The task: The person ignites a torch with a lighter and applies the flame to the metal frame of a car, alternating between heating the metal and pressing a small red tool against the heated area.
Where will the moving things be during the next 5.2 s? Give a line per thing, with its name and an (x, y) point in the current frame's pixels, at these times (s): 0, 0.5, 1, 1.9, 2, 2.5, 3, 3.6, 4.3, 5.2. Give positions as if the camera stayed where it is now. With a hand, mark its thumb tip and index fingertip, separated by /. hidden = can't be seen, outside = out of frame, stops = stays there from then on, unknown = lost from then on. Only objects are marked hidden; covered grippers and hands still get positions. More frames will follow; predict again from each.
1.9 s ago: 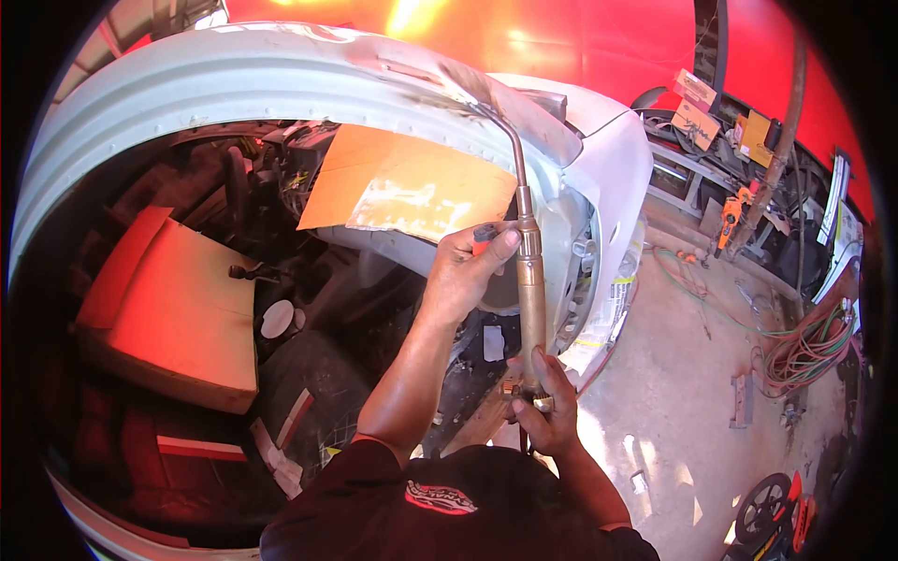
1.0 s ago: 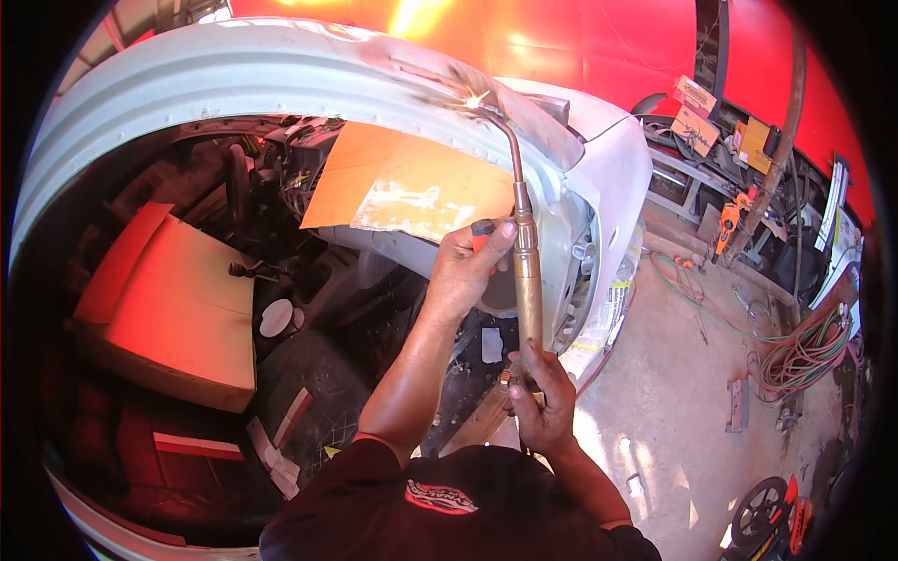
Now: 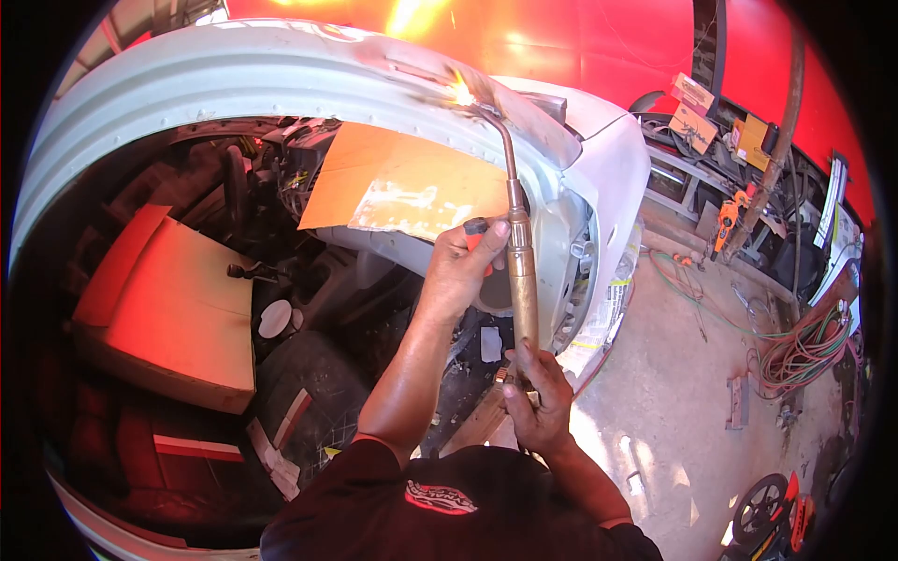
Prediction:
brass gas welding torch: (521, 257) (525, 260) (527, 259) (526, 256) (525, 256) (524, 256) (522, 254) (520, 254) (503, 267) (523, 268)
right hand: (506, 388)/(518, 343) (506, 389)/(521, 345) (508, 388)/(521, 343) (507, 388)/(521, 341) (506, 389)/(521, 342) (510, 383)/(522, 338) (509, 385)/(521, 338) (503, 388)/(518, 342) (532, 433)/(533, 374) (538, 410)/(542, 389)

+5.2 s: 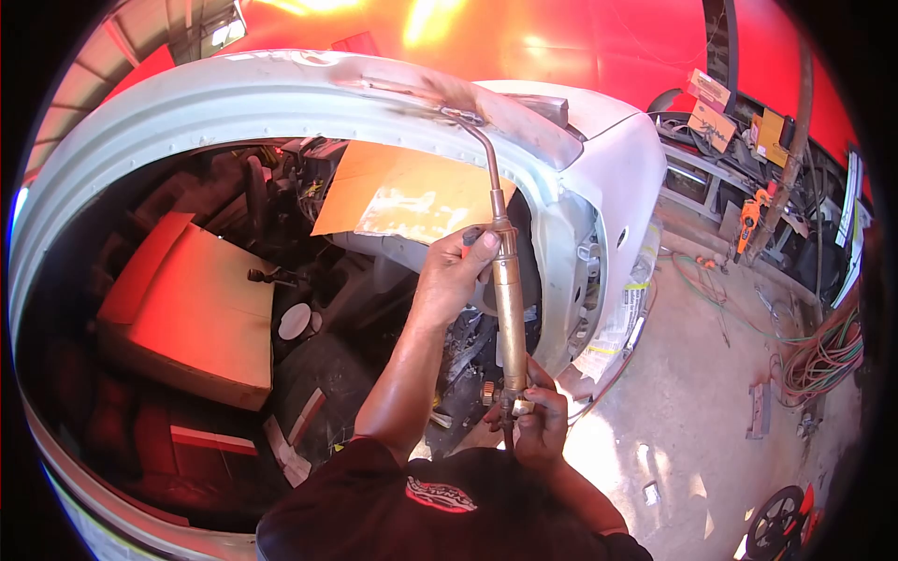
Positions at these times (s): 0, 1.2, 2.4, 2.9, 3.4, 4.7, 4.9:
brass gas welding torch: (507, 269) (496, 264) (498, 261) (501, 266) (478, 305) (537, 260) (516, 264)
small red lighter: (470, 240) (459, 235) (464, 235) (447, 227) (360, 154) (479, 240) (471, 239)
left hand: (495, 231)/(507, 233) (482, 223)/(499, 226) (485, 225)/(502, 227) (457, 211)/(478, 216) (337, 145)/(373, 171) (514, 234)/(520, 228) (502, 228)/(511, 224)
right hand: (523, 413)/(527, 392) (505, 406)/(507, 385) (503, 405)/(506, 382) (525, 410)/(525, 385) (543, 433)/(521, 388) (568, 419)/(547, 384) (540, 423)/(530, 389)

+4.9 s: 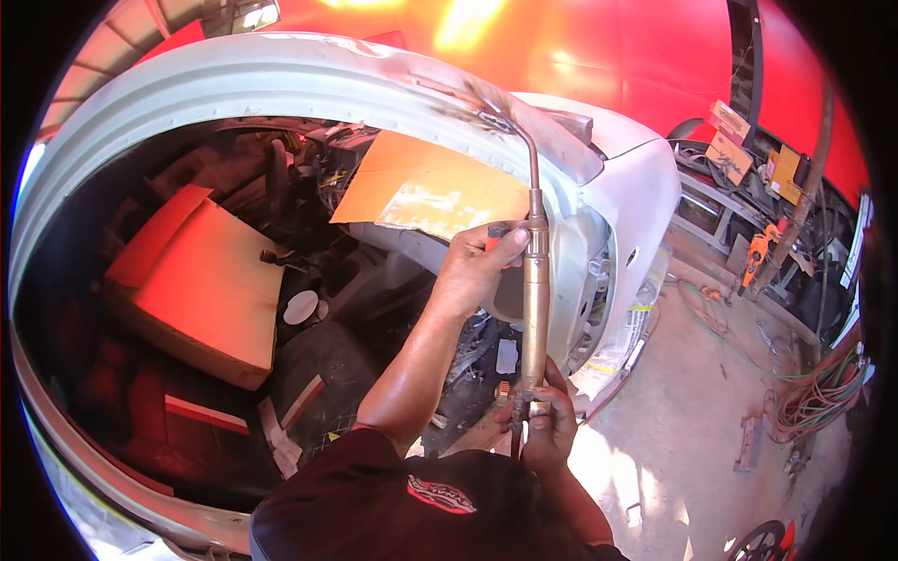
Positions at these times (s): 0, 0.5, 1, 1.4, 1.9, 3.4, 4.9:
brass gas welding torch: (536, 266) (525, 265) (522, 263) stops
left hand: (526, 231)/(534, 229) (513, 227)/(524, 229) (508, 225)/(522, 230) (505, 226)/(518, 227) (506, 226)/(517, 227) (510, 232)/(521, 233) (505, 225)/(518, 228)
right hand: (544, 420)/(537, 387) (523, 413)/(525, 382) (521, 411)/(519, 379) (516, 403)/(518, 376) (512, 404)/(517, 377) (511, 409)/(535, 384) (513, 403)/(529, 379)

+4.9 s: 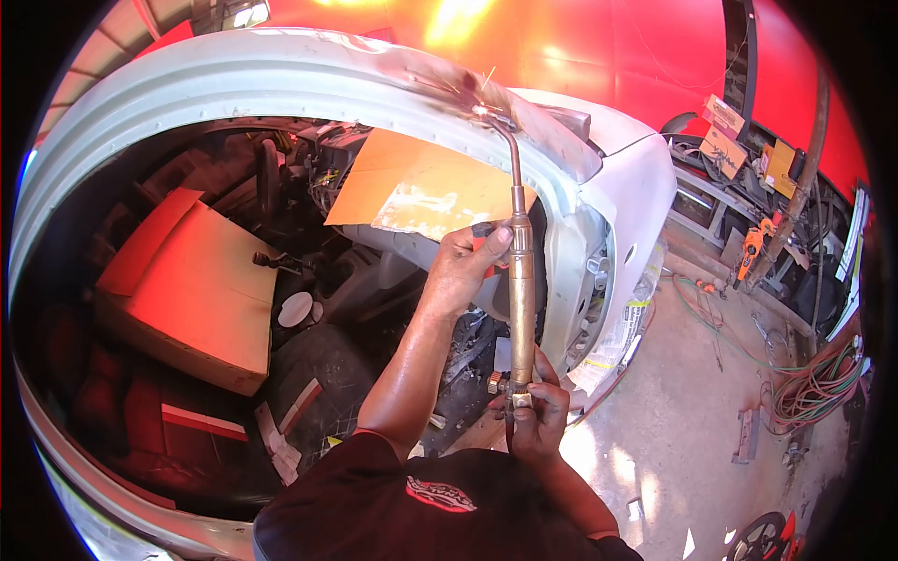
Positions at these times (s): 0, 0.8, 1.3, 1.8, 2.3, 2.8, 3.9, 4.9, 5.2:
left hand: (507, 228)/(520, 230) (501, 226)/(516, 230) (501, 233)/(514, 232) (503, 231)/(517, 232) (503, 229)/(517, 231) (503, 230)/(517, 232) (501, 230)/(515, 232) (488, 227)/(507, 225) (488, 227)/(507, 226)
right hand: (518, 409)/(533, 384) (516, 410)/(532, 383) (510, 412)/(525, 383) (513, 412)/(520, 383) stops

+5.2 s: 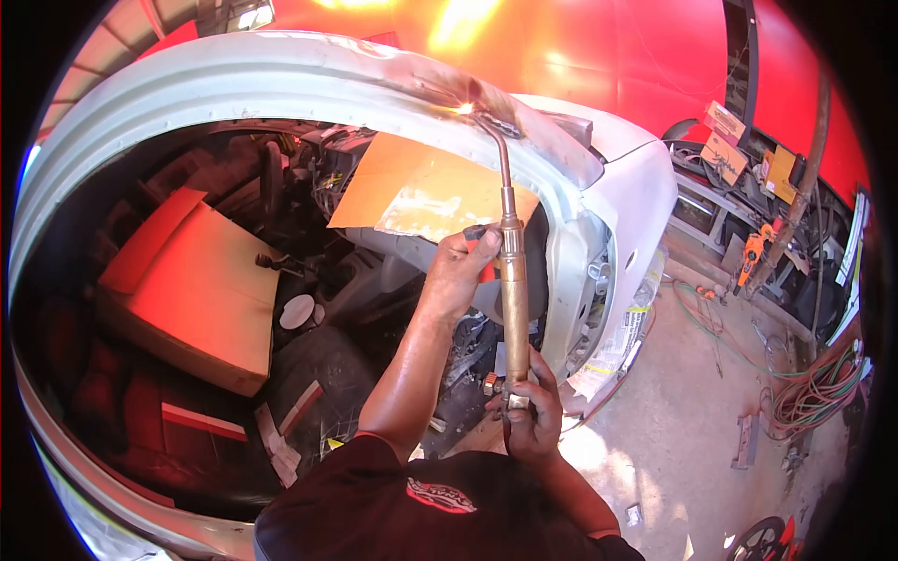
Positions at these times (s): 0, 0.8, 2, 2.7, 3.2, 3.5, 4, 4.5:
brass gas welding torch: (514, 265) (519, 269) (519, 266) (517, 265) (515, 279) (559, 318) (578, 288) (523, 290)
small red lighter: (476, 241) (481, 243) (481, 242) (478, 241) (477, 254) (523, 290) (544, 270) (501, 240)
left hand: (492, 231)/(510, 231) (499, 234)/(515, 234) (501, 233)/(517, 235) (496, 231)/(513, 230) (500, 250)/(519, 244) (551, 293)/(557, 293) (582, 261)/(567, 270) (523, 231)/(508, 259)
right hand: (514, 411)/(515, 382) (510, 413)/(530, 386) (514, 412)/(527, 383) (515, 409)/(524, 382) (506, 419)/(528, 400) (546, 438)/(560, 410) (560, 427)/(576, 386) (498, 421)/(518, 376)

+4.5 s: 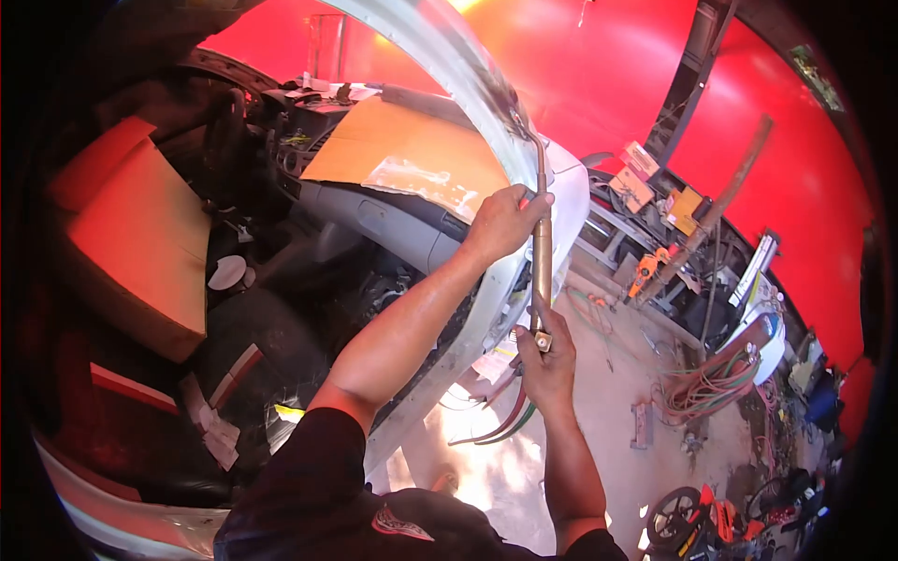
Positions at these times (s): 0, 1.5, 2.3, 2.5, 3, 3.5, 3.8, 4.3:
brass gas welding torch: (543, 234) (504, 199) (512, 162) (507, 159) (510, 163) (513, 166) (515, 167) (538, 181)
small red lighter: (526, 202) (485, 165) (488, 148) (486, 145) (485, 148) (488, 152) stops
left hand: (550, 197)/(523, 217) (503, 150)/(522, 169) (528, 152)/(523, 110) (526, 148)/(521, 108) (526, 150)/(524, 114) (531, 154)/(524, 114) (531, 157)/(524, 119) (533, 162)/(529, 122)
right hand: (520, 330)/(535, 294) (443, 387)/(489, 316) (470, 348)/(535, 309) (467, 334)/(526, 301) (476, 339)/(524, 307) stops

